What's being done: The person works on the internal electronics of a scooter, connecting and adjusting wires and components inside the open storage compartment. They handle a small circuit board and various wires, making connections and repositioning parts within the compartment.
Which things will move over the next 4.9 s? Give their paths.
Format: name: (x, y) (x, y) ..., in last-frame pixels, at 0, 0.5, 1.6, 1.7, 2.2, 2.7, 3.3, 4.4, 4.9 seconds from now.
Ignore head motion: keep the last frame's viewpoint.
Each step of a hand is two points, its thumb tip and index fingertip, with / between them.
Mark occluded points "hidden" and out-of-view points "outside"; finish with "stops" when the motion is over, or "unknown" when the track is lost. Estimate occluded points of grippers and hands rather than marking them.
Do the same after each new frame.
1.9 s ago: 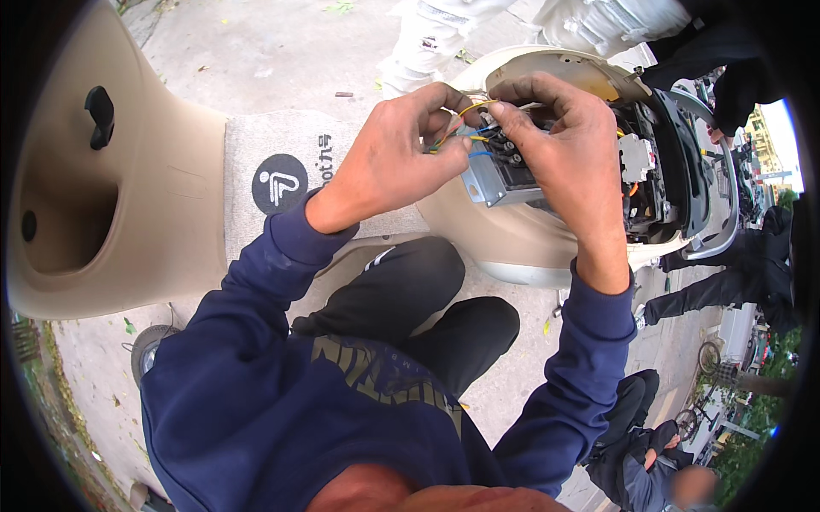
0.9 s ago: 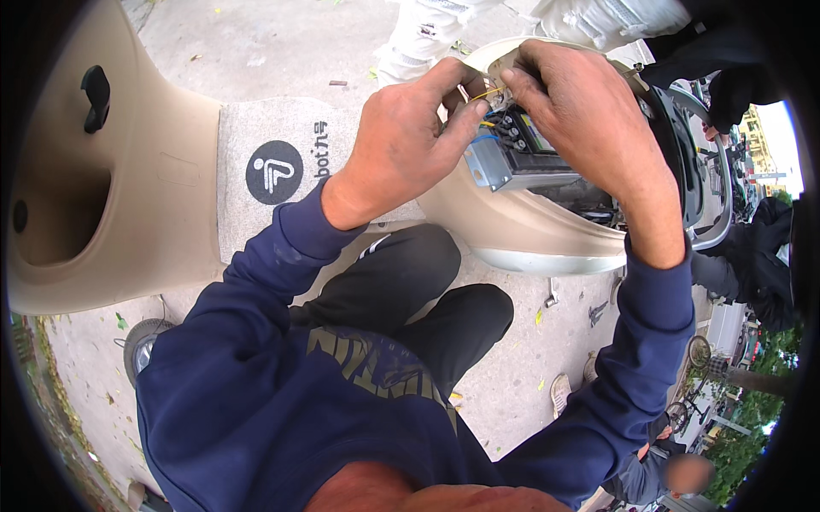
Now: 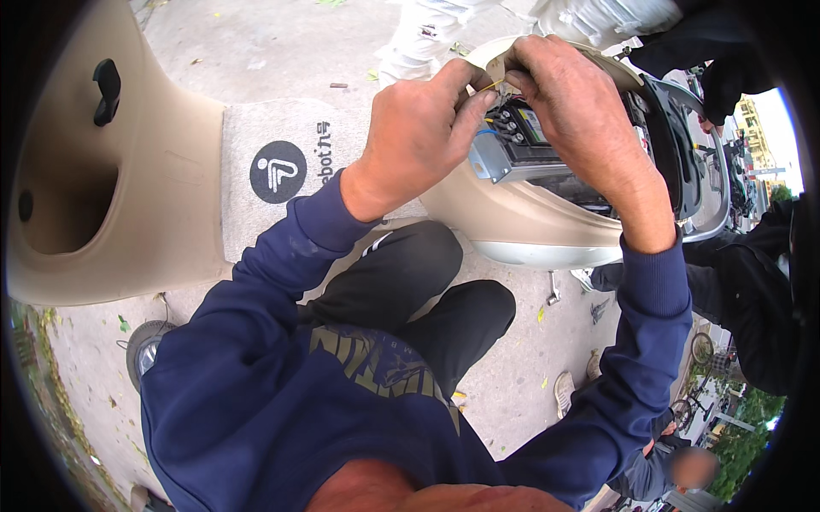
bundle of thin colored wires: (493, 88) (494, 91) (489, 96) (489, 99) (495, 101) (495, 100) (502, 109) stops
left hand: (484, 96)/(477, 87) (481, 95)/(470, 86) (476, 108)/(455, 92) (485, 119)/(455, 99) (489, 120)/(486, 95) (480, 117)/(485, 94) (483, 116)/(491, 99) (481, 120)/(484, 109) (480, 120)/(485, 108)
right hand: (522, 83)/(523, 68) (532, 58)/(527, 45) (535, 93)/(528, 111) (523, 87)/(520, 110) (514, 87)/(511, 107) (519, 88)/(519, 112) (524, 117)/(538, 115) (522, 107)/(529, 127) (526, 126)/(537, 121)

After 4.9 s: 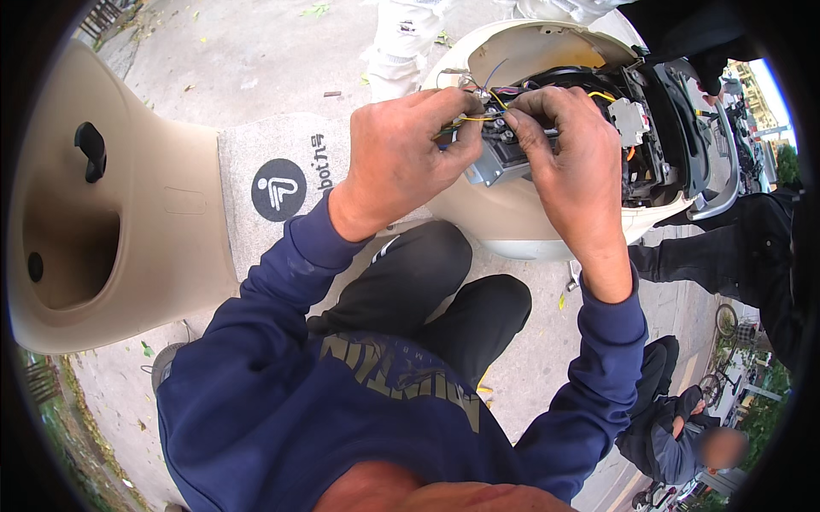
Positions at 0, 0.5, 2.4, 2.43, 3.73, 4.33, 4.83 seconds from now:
bundle of thin colored wires: (488, 109) (489, 107) (452, 104) (451, 103) (461, 88) (458, 93) (465, 90)
left hand: (466, 119)/(469, 106) (469, 119)/(470, 105) (455, 142)/(423, 131) (455, 142)/(424, 132) (461, 93)/(445, 84) (450, 90)/(445, 90) (451, 95)/(444, 93)
right hand: (514, 119)/(525, 113) (519, 114)/(525, 105) (524, 71)/(521, 60) (514, 68)/(512, 58) (482, 78)/(464, 48) (475, 79)/(473, 73) (489, 68)/(489, 67)

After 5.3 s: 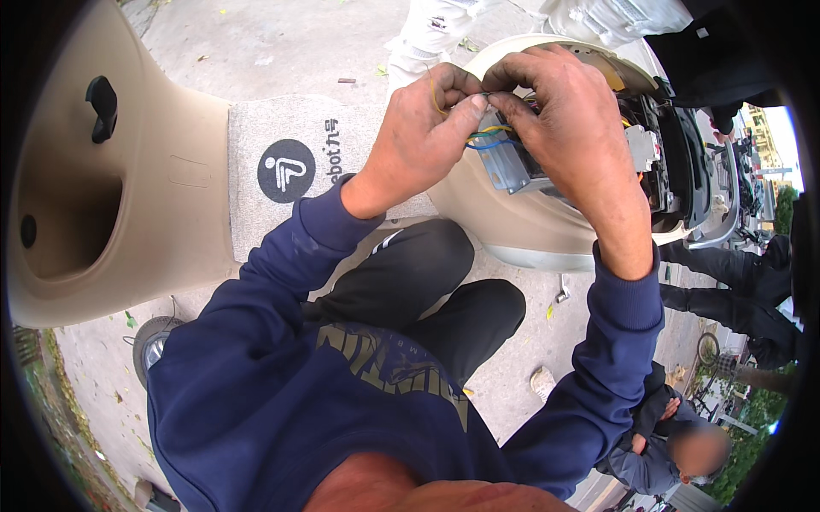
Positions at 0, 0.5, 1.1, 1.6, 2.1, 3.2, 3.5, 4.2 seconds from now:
bundle of thin colored wires: (487, 99) (491, 100) (493, 99) (488, 96) (490, 98) (504, 98) (499, 104) (496, 98)
right hand: (500, 95)/(499, 84) (505, 95)/(512, 92) (510, 94)/(510, 88) (501, 93)/(502, 82) (498, 86)/(492, 87) (529, 81)/(516, 80) (585, 26)/(565, 33) (512, 71)/(533, 77)

